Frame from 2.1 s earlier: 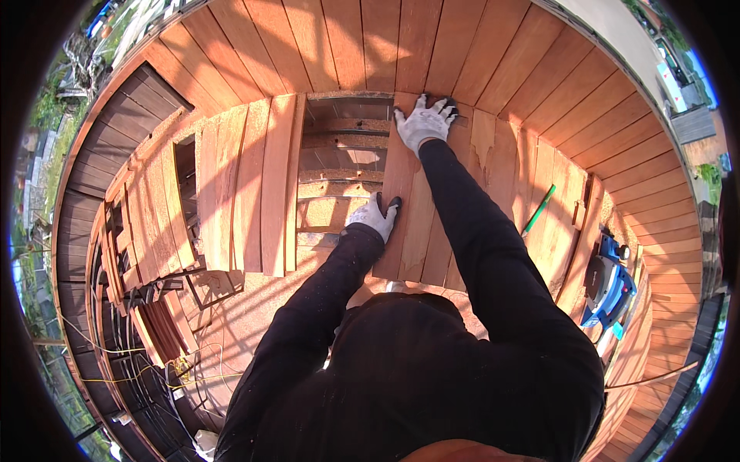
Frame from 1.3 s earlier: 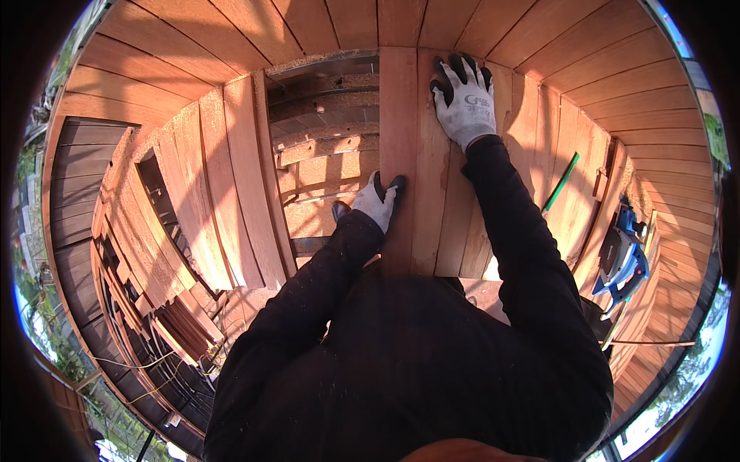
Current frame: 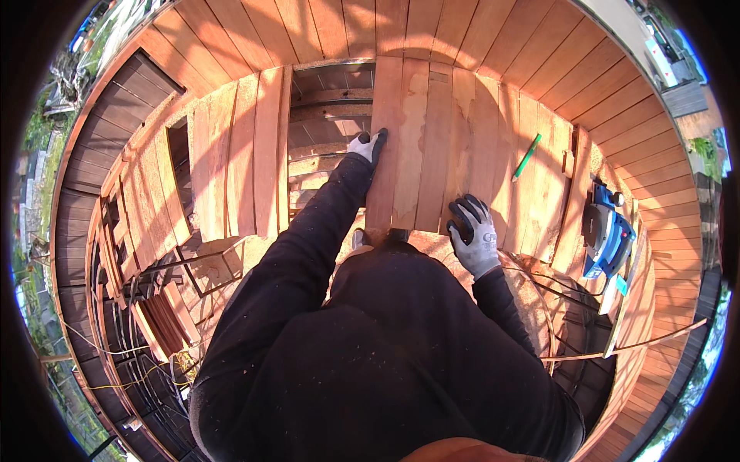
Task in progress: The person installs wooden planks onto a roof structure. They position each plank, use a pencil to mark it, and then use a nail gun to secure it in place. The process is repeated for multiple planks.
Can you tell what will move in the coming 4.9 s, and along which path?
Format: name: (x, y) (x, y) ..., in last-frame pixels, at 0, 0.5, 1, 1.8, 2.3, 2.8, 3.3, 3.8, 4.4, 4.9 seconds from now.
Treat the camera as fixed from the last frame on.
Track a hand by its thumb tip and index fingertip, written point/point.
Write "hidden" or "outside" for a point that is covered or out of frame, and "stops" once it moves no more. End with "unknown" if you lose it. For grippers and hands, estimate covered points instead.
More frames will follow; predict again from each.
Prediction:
green carpenter pencil: (526, 157) (534, 150) (492, 157) (443, 109) (404, 119) (389, 172) (449, 112) (438, 101) (435, 102) (435, 91)
left hand: (381, 131)/(377, 141) (387, 145)/(378, 154) (385, 144)/(375, 145) (389, 144)/(379, 145) (392, 150)/(380, 147) (379, 145)/(372, 146) (386, 146)/(376, 146) (393, 146)/(379, 146) stops
right hand: (455, 226)/(457, 203) (525, 158)/(543, 152) (504, 168)/(497, 146) (436, 103)/(440, 105) (399, 128)/(396, 110) (390, 189)/(389, 170) (436, 106)/(435, 113) (421, 99)/(426, 102) (417, 98)/(422, 99) (417, 91)/(421, 87)

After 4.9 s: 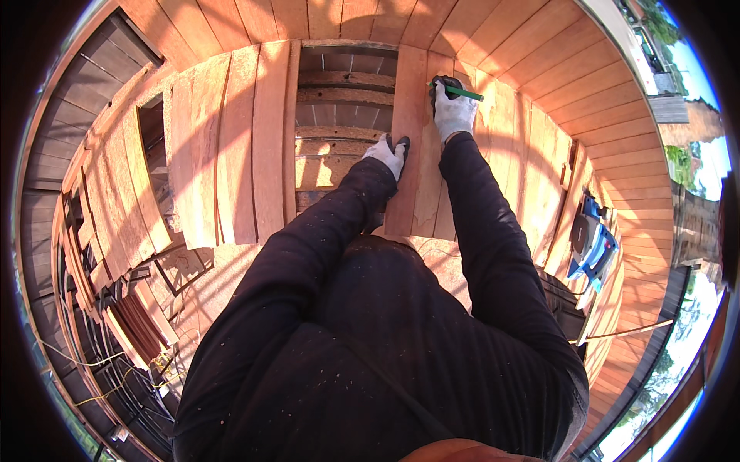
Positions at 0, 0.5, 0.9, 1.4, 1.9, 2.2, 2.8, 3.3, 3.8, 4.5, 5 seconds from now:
green carpenter pencil: (457, 91) (456, 83) (456, 101) (456, 121) (464, 130) (465, 116) (463, 112) (465, 156) (457, 199) (495, 165) (512, 183)
left hand: (405, 141)/(385, 135) (405, 140)/(385, 136) (406, 138)/(387, 134) (407, 136)/(386, 132) (408, 134)/(386, 129) (409, 135)/(387, 129) (410, 135)/(389, 130) (409, 134)/(388, 129) (408, 133)/(388, 128) (404, 129)/(395, 137) (403, 143)/(399, 146)
right hand: (436, 87)/(439, 82) (436, 76)/(442, 80) (434, 94)/(438, 94) (434, 112)/(438, 115) (440, 119)/(441, 118) (438, 110)/(439, 109) (435, 108)/(435, 110) (434, 147)/(433, 144) (425, 193)/(427, 188) (467, 167)/(466, 181) (575, 214)/(592, 215)

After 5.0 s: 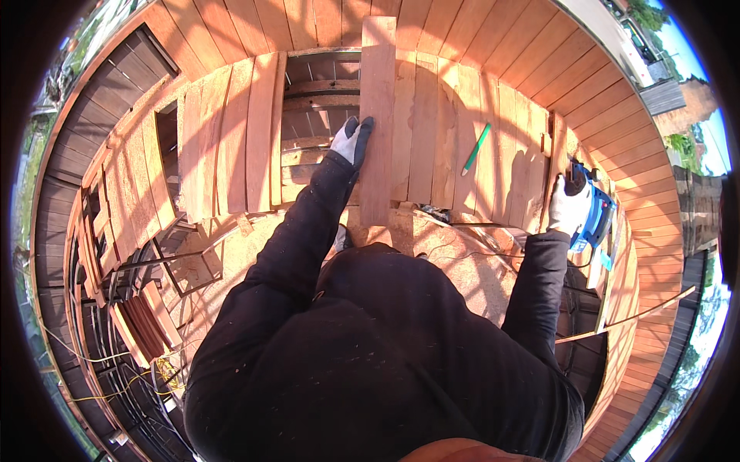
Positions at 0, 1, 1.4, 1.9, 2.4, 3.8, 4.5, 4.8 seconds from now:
reddish wooden plank: (377, 121) (456, 143) (530, 124) (566, 146) (545, 172) (518, 211) stops
blue electric planer: (591, 210) (604, 229) (578, 262) (585, 251) (621, 196) (573, 288) (579, 286) (574, 289)
left hand: (369, 118)/(370, 126) (465, 138)/(452, 138) (553, 98)/(523, 100) (576, 158)/(561, 143) (537, 198)/(534, 185) (583, 251)/(578, 243) (593, 248)/(585, 238) (596, 259)/(586, 250)
right hand: (559, 175)/(578, 174) (628, 241)/(633, 228) (611, 279)/(616, 257) (617, 269)/(619, 241) (646, 223)/(646, 198) (579, 295)/(589, 281) stops

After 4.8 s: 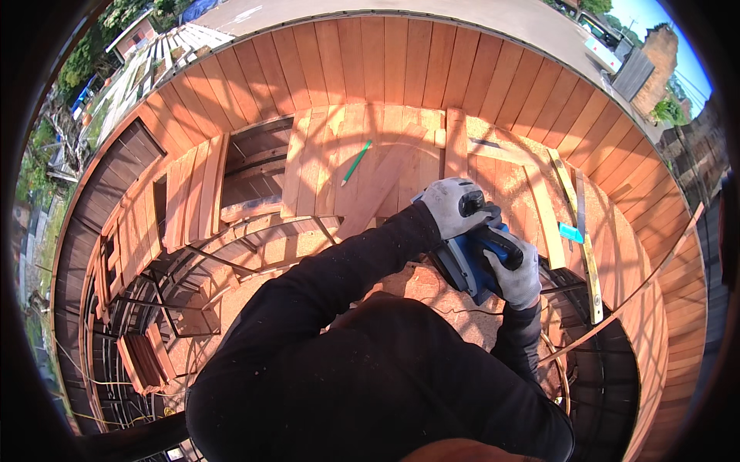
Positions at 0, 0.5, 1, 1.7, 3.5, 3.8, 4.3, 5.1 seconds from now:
reddish wooden plank: (372, 194) (379, 189) (389, 182) (397, 107) (429, 156) (375, 95) (389, 96) (333, 92)
blue electric planer: (468, 248) (486, 243) (487, 223) (448, 221) (494, 137) (477, 192) (449, 212) (466, 183)
left hand: (486, 205)/(475, 203) (392, 180)/(368, 158) (396, 172)/(376, 163) (388, 86)/(388, 93) (404, 141)/(417, 141) (366, 62)/(366, 73) (378, 57)/(378, 70) (321, 64)/(322, 63)
right hand: (488, 251)/(494, 229) (508, 252)/(512, 232) (517, 236)/(525, 213) (505, 225)/(504, 204) (559, 157)/(555, 133) (535, 201)/(533, 176) (513, 215)/(509, 188) (534, 192)/(528, 166)

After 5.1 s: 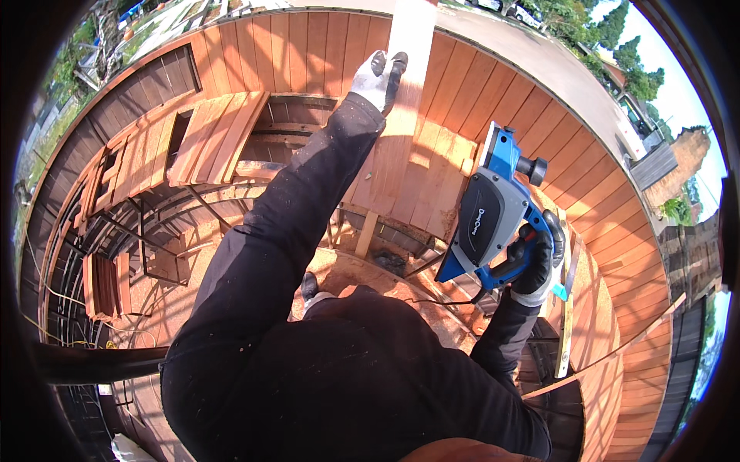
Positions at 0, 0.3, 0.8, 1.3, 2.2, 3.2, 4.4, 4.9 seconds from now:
reddish wooden plank: (405, 90) (412, 82) (436, 108) (440, 166) (448, 143) (428, 181) (418, 177) (455, 114)
blue electric planer: (491, 211) (476, 225) (453, 222) (507, 154) (476, 197) (495, 249) (495, 247) (476, 233)
left hand: (401, 62)/(399, 61) (409, 48)/(406, 59) (431, 77)/(423, 91) (430, 156)/(429, 161) (440, 123)/(441, 132) (506, 194)/(507, 179) (421, 175)/(404, 166) (452, 87)/(451, 102)
right hand: (548, 236)/(548, 214) (528, 247)/(531, 225) (514, 235)/(513, 214) (563, 184)/(560, 163) (540, 211)/(537, 189) (520, 262)/(526, 245) (524, 263)/(535, 245) (530, 260)/(535, 238)

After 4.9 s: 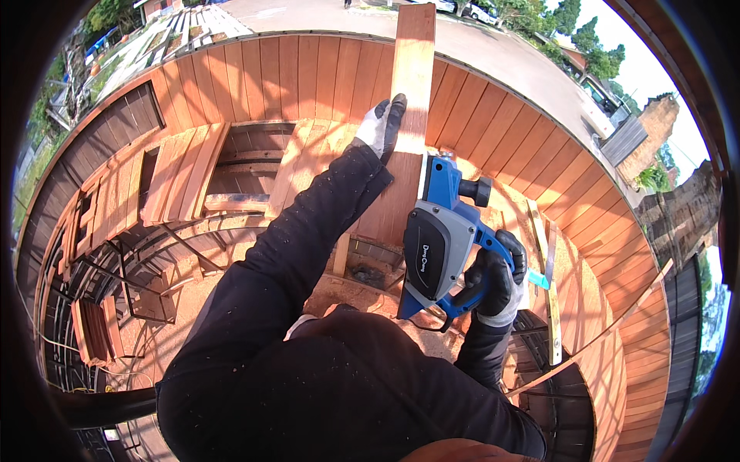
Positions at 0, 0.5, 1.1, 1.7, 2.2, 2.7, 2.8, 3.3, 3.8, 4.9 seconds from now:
reddish wooden plank: (407, 125) (422, 185) (395, 115) (431, 173) (393, 121) (417, 139) (421, 149) (400, 172) (387, 116) (321, 118)
blue electric planer: (441, 240) (485, 183) (434, 235) (491, 178) (466, 205) (449, 210) (459, 194) (500, 163) (421, 235) (441, 207)
left hand: (401, 99)/(403, 113) (418, 178)/(419, 182) (388, 71)/(394, 87) (418, 172)/(424, 171) (387, 96)/(386, 105) (410, 121)/(414, 127) (413, 141)/(417, 143) (387, 169)/(389, 169) (382, 88)/(385, 103) (309, 88)/(316, 93)
right hand: (498, 258)/(501, 236) (540, 208)/(542, 186) (495, 249)/(496, 224) (545, 201)/(547, 180) (527, 226)/(529, 202) (512, 225)/(512, 201) (520, 213)/(520, 189) (553, 186)/(552, 165) (483, 243)/(482, 220) (501, 215)/(501, 194)

